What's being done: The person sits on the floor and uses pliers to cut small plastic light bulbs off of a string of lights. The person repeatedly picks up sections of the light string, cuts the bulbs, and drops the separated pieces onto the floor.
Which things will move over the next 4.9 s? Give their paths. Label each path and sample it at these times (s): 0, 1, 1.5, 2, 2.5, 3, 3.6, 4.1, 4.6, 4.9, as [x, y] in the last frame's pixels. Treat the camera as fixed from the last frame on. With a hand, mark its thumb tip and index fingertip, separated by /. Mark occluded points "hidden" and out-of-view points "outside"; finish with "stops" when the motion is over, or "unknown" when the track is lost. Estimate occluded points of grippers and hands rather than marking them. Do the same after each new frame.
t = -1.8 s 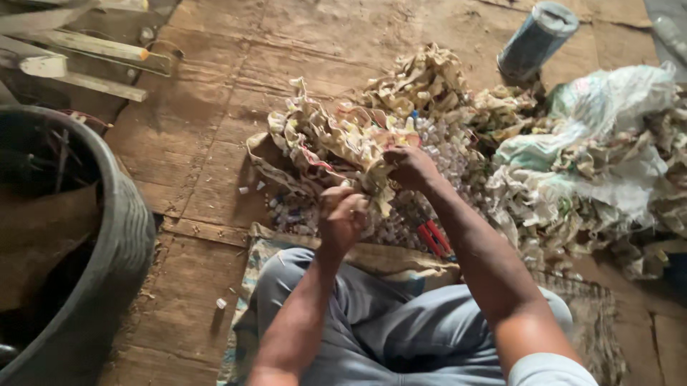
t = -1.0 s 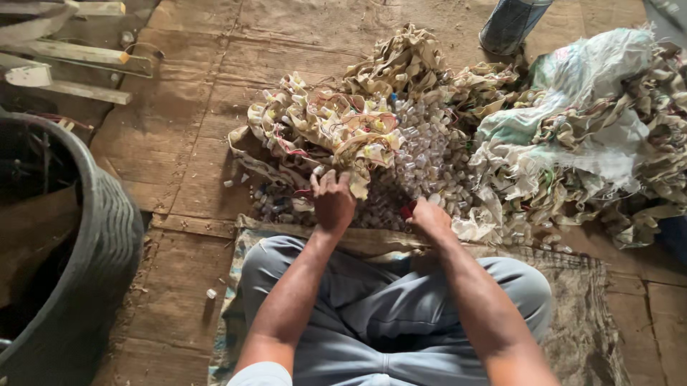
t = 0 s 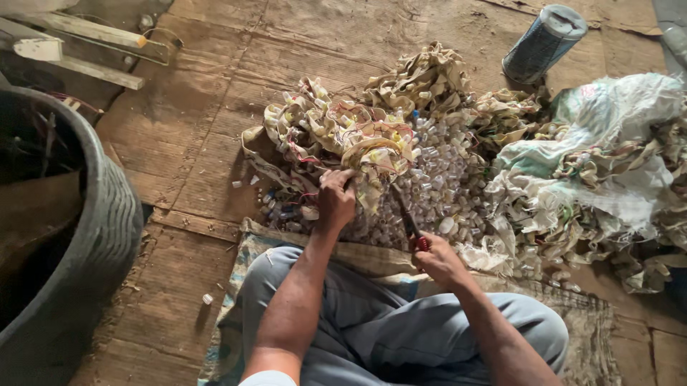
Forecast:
red-handled pliers: [413, 228] [384, 218] [388, 214] [390, 218] [394, 228] [386, 236] [388, 232] [427, 221] [426, 249] [426, 249]
tangled beige string of lights: [338, 137] [341, 133] [341, 133] [341, 137] [339, 138] [339, 141] [338, 141] [340, 142] [352, 153] [360, 152]
left hand: [354, 180]/[355, 172] [352, 175]/[349, 174] [351, 176]/[347, 173] [343, 175]/[341, 174] [343, 182]/[343, 180] [353, 203]/[353, 199] [348, 192]/[348, 190] [339, 180]/[340, 177] [351, 216]/[358, 212] [152, 204]/[156, 202]
right hand: [416, 254]/[412, 249] [386, 238]/[384, 234] [384, 226]/[386, 215] [390, 217]/[397, 219] [394, 241]/[390, 243] [387, 252]/[382, 248] [381, 240]/[379, 231] [418, 225]/[430, 226] [356, 198]/[375, 173] [433, 167]/[432, 167]

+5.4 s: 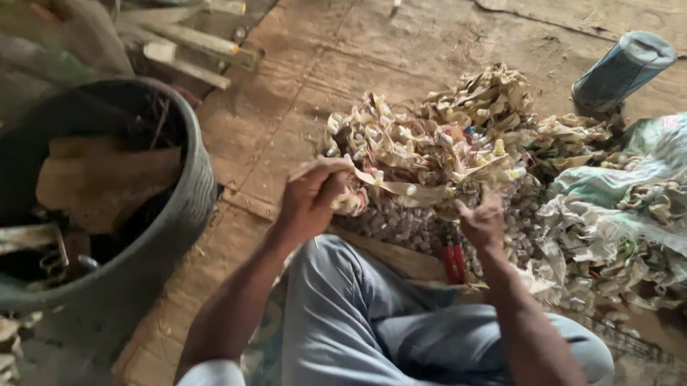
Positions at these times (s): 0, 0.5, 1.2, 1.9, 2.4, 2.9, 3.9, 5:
tangled beige string of lights: [406, 155] [416, 167] [401, 155] [415, 160] [409, 161] [402, 158] [382, 157] [430, 168]
left hand: [314, 171]/[324, 171] [332, 146]/[340, 140] [376, 208]/[382, 202] [372, 180]/[378, 182] [403, 225]/[407, 224] [400, 208]/[407, 209] [408, 265]/[415, 258] [278, 196]/[285, 190]
right hand: [458, 201]/[477, 186] [384, 204]/[384, 203] [426, 214]/[422, 208] [436, 270]/[438, 254] [444, 250]/[440, 236] [553, 314]/[549, 318] [425, 208]/[453, 171] outside

